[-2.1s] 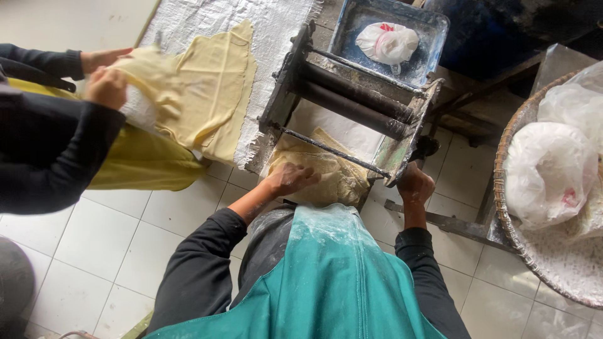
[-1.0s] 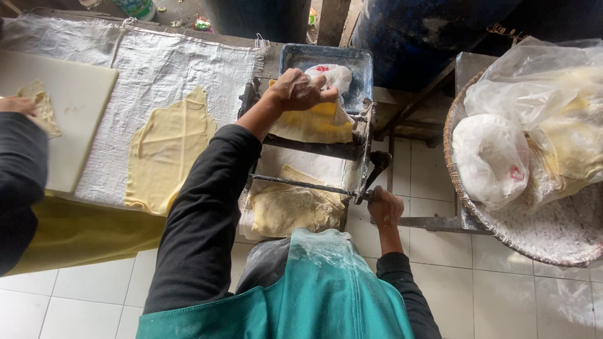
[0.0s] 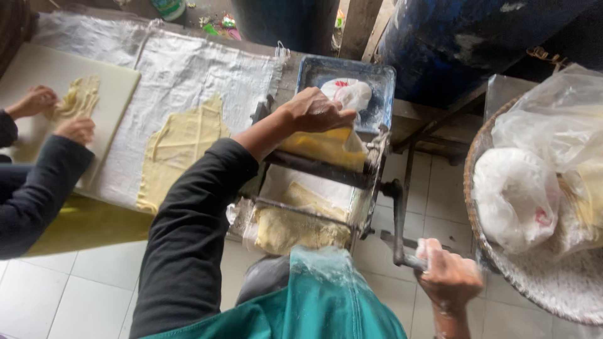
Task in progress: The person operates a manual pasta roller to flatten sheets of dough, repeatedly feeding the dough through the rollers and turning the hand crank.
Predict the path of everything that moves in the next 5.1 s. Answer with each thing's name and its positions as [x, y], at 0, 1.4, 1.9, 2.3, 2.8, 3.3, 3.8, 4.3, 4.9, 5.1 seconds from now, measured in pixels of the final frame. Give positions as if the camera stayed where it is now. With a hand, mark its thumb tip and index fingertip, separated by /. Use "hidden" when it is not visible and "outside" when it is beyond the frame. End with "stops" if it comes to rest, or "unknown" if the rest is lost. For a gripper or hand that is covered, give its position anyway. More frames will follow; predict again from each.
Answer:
metal hand crank of the pasta roller: [399, 226] [424, 135] [408, 164] [423, 221] [409, 182] [431, 192] [410, 186] [449, 196] [417, 182] [417, 214]
yellow dough sheet: [325, 146] [336, 134] [337, 135] [339, 149] [320, 173] [314, 188] [309, 193] [313, 203] [308, 204] [308, 209]
left hand: [349, 124]/[347, 115] [301, 159]/[316, 151] [300, 165]/[305, 161] [306, 176]/[305, 173] [286, 215]/[289, 208] [284, 229]/[290, 224] [267, 231]/[273, 224] [276, 239]/[280, 236] [263, 250]/[267, 246] [259, 252]/[263, 247]
right hand: [424, 242]/[432, 244] [437, 116]/[446, 111] [406, 151]/[408, 147] [449, 264]/[433, 232] [406, 168]/[410, 164] [473, 193]/[479, 177] [392, 188]/[394, 184] [486, 184]/[510, 190] [402, 197]/[400, 188] [412, 261]/[423, 254]

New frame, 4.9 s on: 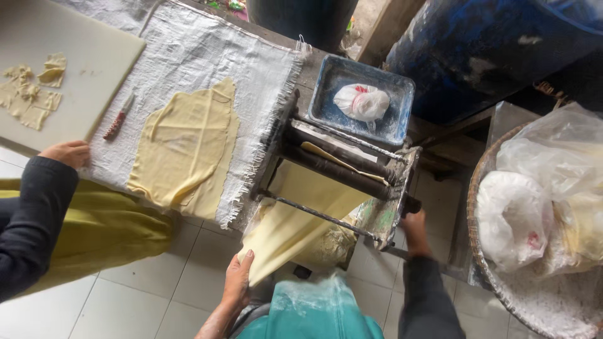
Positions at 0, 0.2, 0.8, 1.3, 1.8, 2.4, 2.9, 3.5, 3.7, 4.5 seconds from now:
metal hand crank of the pasta roller: [411, 205] [407, 235] [435, 185] [394, 236] [439, 168] [390, 203] [392, 215] [401, 217] [404, 207] [403, 209]
yellow dough sheet: [301, 212] [301, 217] [297, 224] [286, 224] [256, 274] [146, 241] [200, 141] stops
left hand: [250, 255]/[254, 252] [247, 257]/[250, 252] [244, 261]/[248, 259] [241, 263]/[246, 257] [200, 326]/[211, 294] [57, 222]/[74, 213] [166, 231]/[162, 228] [296, 233]/[294, 214] [293, 232]/[291, 220] [302, 233]/[300, 218]
right hand: [395, 217]/[394, 208] [396, 281]/[407, 275] [457, 155]/[469, 156] [396, 284]/[400, 275] [475, 148]/[483, 154] [370, 206]/[382, 198] [377, 215]/[388, 219] [381, 220]/[385, 222] [380, 223]/[385, 222] [385, 223]/[386, 227]

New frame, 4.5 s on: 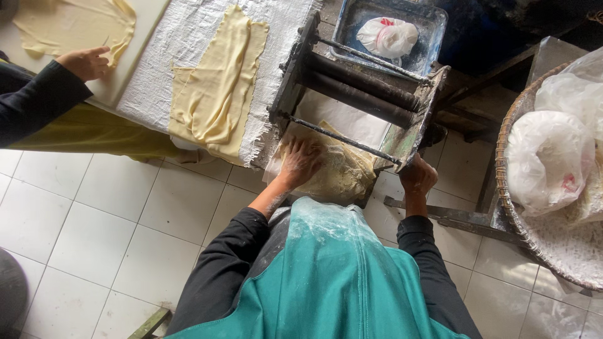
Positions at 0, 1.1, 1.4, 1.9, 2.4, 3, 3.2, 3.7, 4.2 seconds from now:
metal hand crank of the pasta roller: [430, 141] [428, 139] [427, 139] [428, 138] [426, 136] [418, 135] [419, 131] [447, 146] [474, 90]
yellow dough sheet: [332, 168] [332, 168] [330, 167] [330, 166] [358, 162] [383, 57] [386, 51] [380, 58] [381, 47]
left hand: [323, 165]/[321, 150] [330, 166]/[331, 158] [331, 157]/[331, 151] [305, 166]/[313, 163] [364, 132]/[370, 128] [398, 28]/[406, 30] [408, 35]/[413, 25] [406, 40]/[399, 27] [357, 76]/[363, 88]
right hand: [409, 158]/[411, 162] [408, 160]/[409, 163] [410, 160]/[411, 155] [407, 159]/[411, 160] [413, 156]/[414, 161] [414, 154]/[415, 159] [415, 151]/[416, 157] [465, 163]/[468, 163] [505, 49]/[525, 69]

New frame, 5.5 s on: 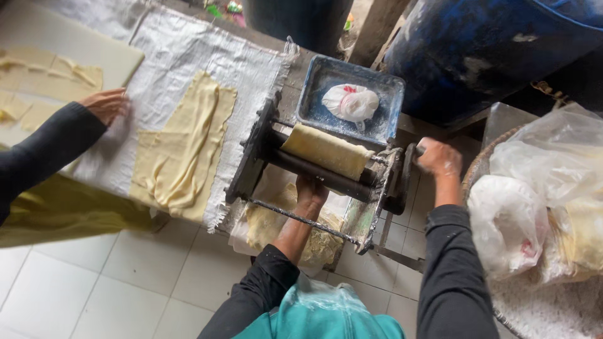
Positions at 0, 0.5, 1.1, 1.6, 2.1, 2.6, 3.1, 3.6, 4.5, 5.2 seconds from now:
metal hand crank of the pasta roller: [407, 174] [393, 224] [396, 201] [438, 193] [384, 213] [427, 179] [384, 197] [437, 210] [400, 192] [399, 190]
yellow dough sheet: [326, 153] [327, 153] [317, 180] [312, 195] [302, 198] [294, 207] [291, 213] [285, 222] [208, 298] [173, 146]
left hand: [305, 164]/[311, 158] [286, 174]/[297, 164] [285, 211]/[284, 208] [282, 225]/[282, 227] [270, 239]/[272, 235] [263, 255]/[265, 253] [248, 265]/[252, 260] [235, 254]/[238, 251] [147, 311]/[153, 285] [117, 199]/[112, 195]
right hand: [423, 155]/[418, 148] [395, 272]/[401, 261] [397, 186]/[400, 192] [475, 172]/[490, 188] [382, 242]/[385, 241] [460, 151]/[479, 167] [376, 218]/[380, 216] [478, 201]/[488, 220] [389, 195]/[395, 194] [371, 208]/[383, 203]

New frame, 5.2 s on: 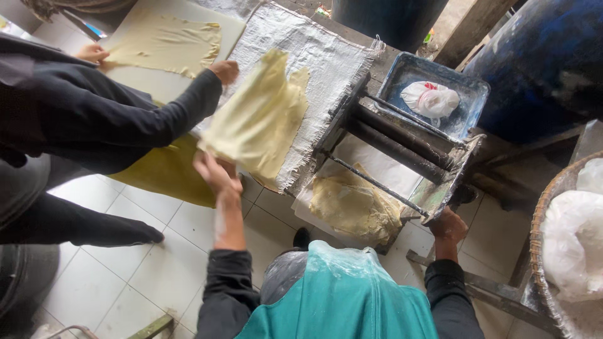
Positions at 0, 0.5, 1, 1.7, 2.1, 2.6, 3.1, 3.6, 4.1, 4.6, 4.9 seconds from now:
metal hand crank of the pasta roller: [459, 200] [458, 208] [457, 202] [461, 204] [454, 201] [456, 199] [450, 198] [454, 207] [489, 224] [510, 202] [523, 181]
yellow dough sheet: [254, 118] [265, 124] stops
yellow dough sheet: [353, 207] [353, 207] [353, 207] [353, 207] [368, 213] [379, 224] [411, 140] [434, 131] [453, 132] [404, 131] [410, 127]
left hand: [207, 151]/[202, 149] [328, 207]/[328, 196] [341, 208]/[347, 198] [353, 207]/[351, 197] [347, 216]/[348, 203] [369, 198]/[384, 211] [413, 114]/[425, 117] [429, 112]/[441, 112] [430, 136]/[434, 129] [368, 140]/[388, 139] [368, 141]/[389, 140]
right hand: [425, 212]/[438, 210] [436, 217]/[444, 218] [437, 218]/[441, 219] [440, 214]/[442, 218] [441, 213]/[442, 220] [442, 210]/[443, 221] [444, 209]/[445, 218] [434, 227]/[442, 238] [520, 227]/[534, 243] [542, 191]/[566, 204] [556, 161]/[580, 177]

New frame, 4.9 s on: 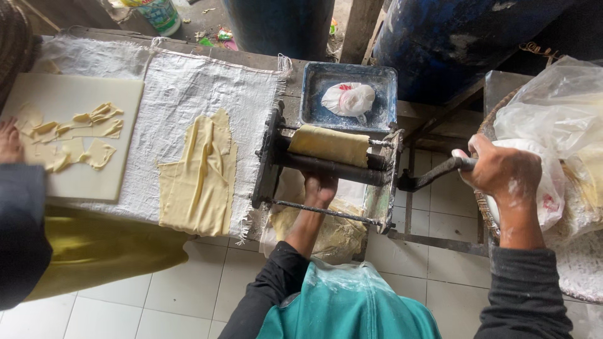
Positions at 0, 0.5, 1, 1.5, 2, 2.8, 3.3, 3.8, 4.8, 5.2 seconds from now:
metal hand crank of the pasta roller: [435, 173] [396, 181] [413, 208] [390, 198] [428, 181] [433, 188] [389, 205] [407, 165] [396, 182] [396, 182]
yellow dough sheet: [329, 147] [319, 155] [323, 166] [306, 186] [305, 201] [302, 203] [294, 216] [291, 221] [137, 194] [189, 177]
left hand: [301, 163]/[319, 156] [319, 175]/[303, 160] [289, 182]/[308, 172] [286, 214]/[293, 208] [291, 239]/[283, 223] [269, 240]/[269, 236] [256, 250]/[258, 246] [253, 256]/[256, 250] [96, 220]/[92, 203] [245, 247]/[239, 241]
right hand: [453, 151]/[476, 157] [397, 160]/[400, 158] [439, 229]/[453, 236] [382, 207]/[384, 199] [456, 154]/[476, 163] [470, 171]/[486, 180] [388, 230]/[388, 227] [423, 139]/[433, 132] [386, 185]/[391, 191] [389, 186]/[392, 196]

